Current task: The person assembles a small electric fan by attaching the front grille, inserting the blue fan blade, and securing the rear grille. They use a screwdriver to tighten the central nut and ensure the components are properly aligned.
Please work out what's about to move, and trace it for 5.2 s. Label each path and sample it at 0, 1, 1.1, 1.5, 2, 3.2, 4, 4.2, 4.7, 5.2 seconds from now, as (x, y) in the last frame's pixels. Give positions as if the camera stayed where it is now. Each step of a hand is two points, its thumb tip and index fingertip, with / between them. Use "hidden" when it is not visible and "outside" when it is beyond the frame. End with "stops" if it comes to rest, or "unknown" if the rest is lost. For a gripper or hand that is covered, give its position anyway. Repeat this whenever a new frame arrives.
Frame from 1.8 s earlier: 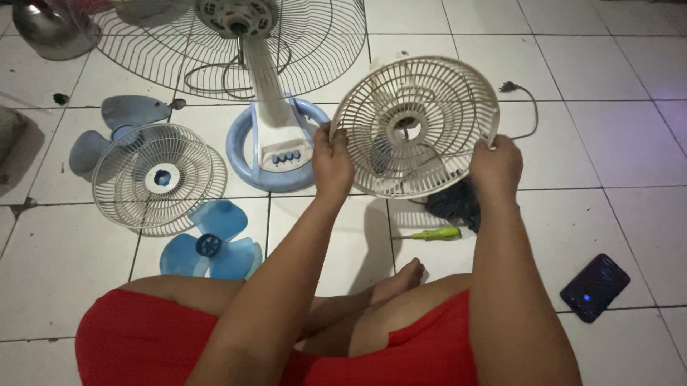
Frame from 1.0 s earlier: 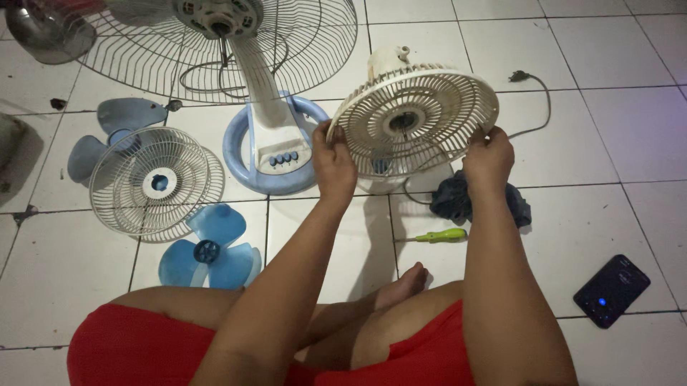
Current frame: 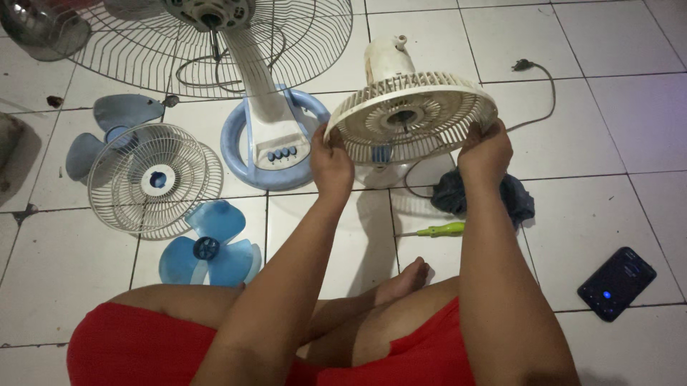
left hand: (335, 131)/(328, 124) (337, 132)/(332, 127) (337, 136)/(331, 131) (336, 139)/(335, 135) (336, 136)/(336, 136) (335, 138)/(327, 127) stops
right hand: (473, 125)/(480, 121) (485, 120)/(492, 110) (487, 120)/(489, 116) (487, 118)/(491, 107) (471, 125)/(502, 115) (405, 133)/(401, 132) (397, 138)/(391, 149) (399, 138)/(390, 148) (406, 140)/(396, 145) (395, 137)/(398, 138)

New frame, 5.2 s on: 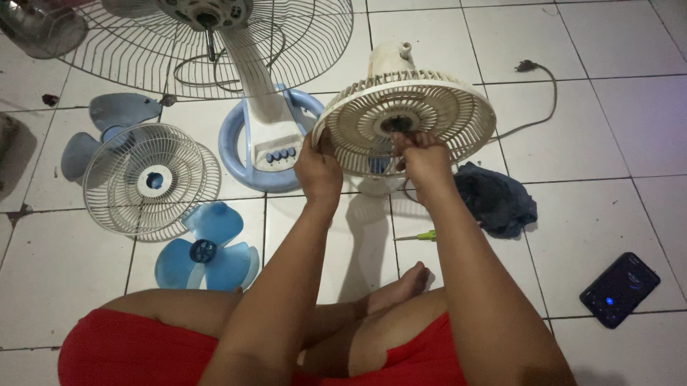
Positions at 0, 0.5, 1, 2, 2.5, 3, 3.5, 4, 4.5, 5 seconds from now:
left hand: (326, 131)/(324, 131) (337, 139)/(319, 128) (372, 150)/(367, 143) (392, 141)/(400, 141) (381, 147)/(392, 143) (367, 147)/(377, 156) (371, 142)/(381, 144) stops
right hand: (395, 137)/(399, 138) (396, 138)/(401, 133) (395, 138)/(397, 141) (399, 140)/(393, 152) (424, 154)/(418, 150) (457, 155)/(470, 171) (456, 147)/(467, 151) (459, 145)/(471, 147) (460, 143)/(473, 149) (458, 147)/(468, 150)

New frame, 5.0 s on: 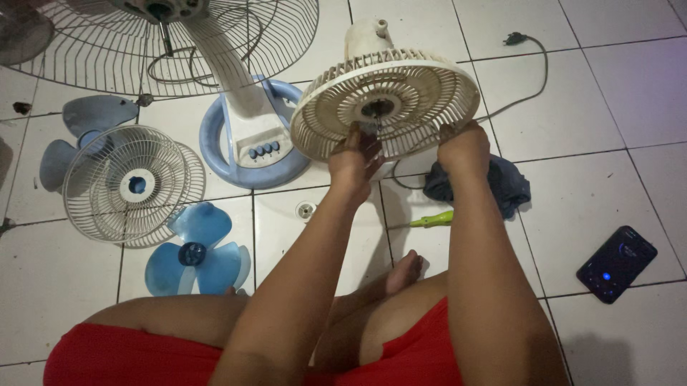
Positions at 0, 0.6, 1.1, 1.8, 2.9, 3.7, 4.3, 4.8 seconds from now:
dark blue cloth: (488, 183) (488, 183) (488, 183) (488, 183) (488, 183) (488, 183) (488, 183) (472, 176)
left hand: (355, 126)/(369, 131) (346, 120)/(359, 128) (349, 122)/(363, 125) (348, 123)/(362, 129) (347, 120)/(362, 127) (349, 121)/(361, 130) (375, 156)/(376, 152) (374, 203)/(372, 195)
right hand: (445, 129)/(455, 131) (437, 127)/(446, 127) (441, 125)/(448, 125) (441, 126)/(448, 128) (441, 126)/(446, 130) (440, 124)/(444, 131) (443, 157)/(451, 149) (450, 173)/(470, 158)

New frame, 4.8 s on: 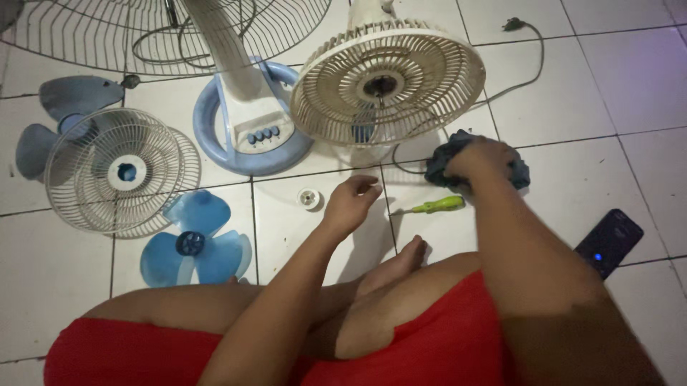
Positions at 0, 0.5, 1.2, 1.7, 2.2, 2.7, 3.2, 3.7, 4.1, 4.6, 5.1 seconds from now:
lime green screwdriver: (434, 206) (434, 206) (427, 186) (380, 158) (352, 173) (361, 173) (382, 171) (416, 156) stops
dark blue cloth: (472, 164) (504, 194) stops
left hand: (377, 190)/(373, 182) (414, 205)/(412, 194) (413, 195)/(415, 189) (377, 183)/(378, 167) (365, 197)/(354, 182) (358, 186)/(351, 178) (358, 194)/(352, 187) (348, 185)/(352, 177) (348, 183)/(353, 176) stops
right hand: (450, 162)/(470, 147) (485, 137)/(492, 141) (488, 115)/(493, 105) (446, 145)/(463, 126) (377, 185)/(378, 169) (390, 179)/(380, 148) (396, 152)/(397, 150) (445, 136)/(447, 133) (439, 140)/(439, 136) stops

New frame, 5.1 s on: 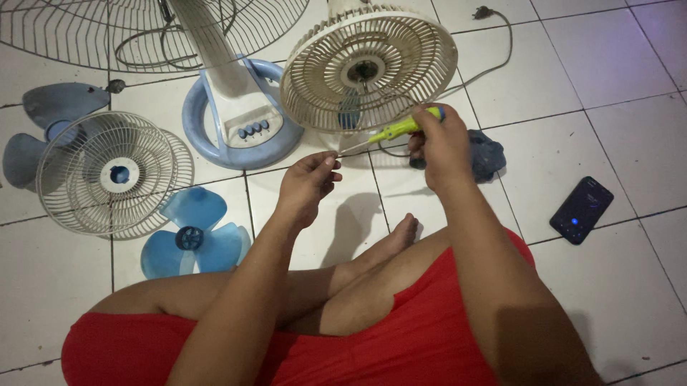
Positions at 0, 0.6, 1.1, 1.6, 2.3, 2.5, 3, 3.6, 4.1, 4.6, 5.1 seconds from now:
lime green screwdriver: (393, 131) (391, 132) (389, 133) (370, 153) (381, 170) (378, 157) (374, 146) stops
left hand: (331, 160)/(335, 157) (332, 163)/(337, 158) (332, 163)/(337, 159) (312, 153)/(316, 147) (359, 116)/(366, 119) (361, 108)/(366, 106) (361, 96)/(366, 93) (360, 96)/(364, 94) (362, 109)/(368, 109) (370, 117)/(376, 130) (374, 128)/(375, 132)
right hand: (418, 111)/(418, 110) (416, 112)/(417, 112) (408, 117)/(411, 112) (396, 159)/(392, 142) (380, 193)/(384, 183) (376, 180)/(379, 173) (371, 167)/(371, 161) (370, 166)/(369, 164) (372, 161)/(374, 157) (370, 152)/(370, 157) (372, 152)/(372, 150)

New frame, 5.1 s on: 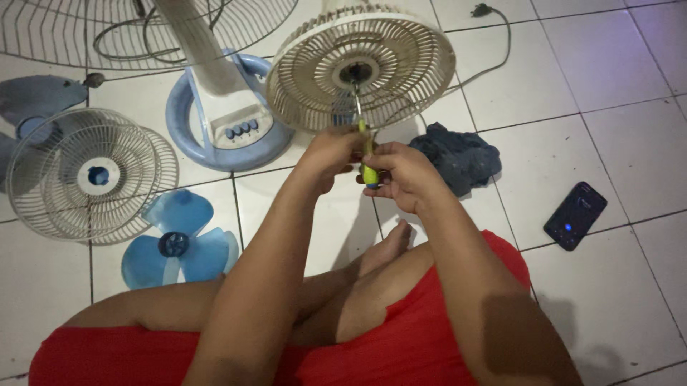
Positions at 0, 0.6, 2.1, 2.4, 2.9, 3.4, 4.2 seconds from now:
left hand: (368, 133)/(369, 136) (364, 140)/(355, 132) (364, 131)/(368, 129) (373, 129)/(368, 132) (374, 129)/(373, 138) (370, 128)/(371, 127) (373, 128)/(374, 131)

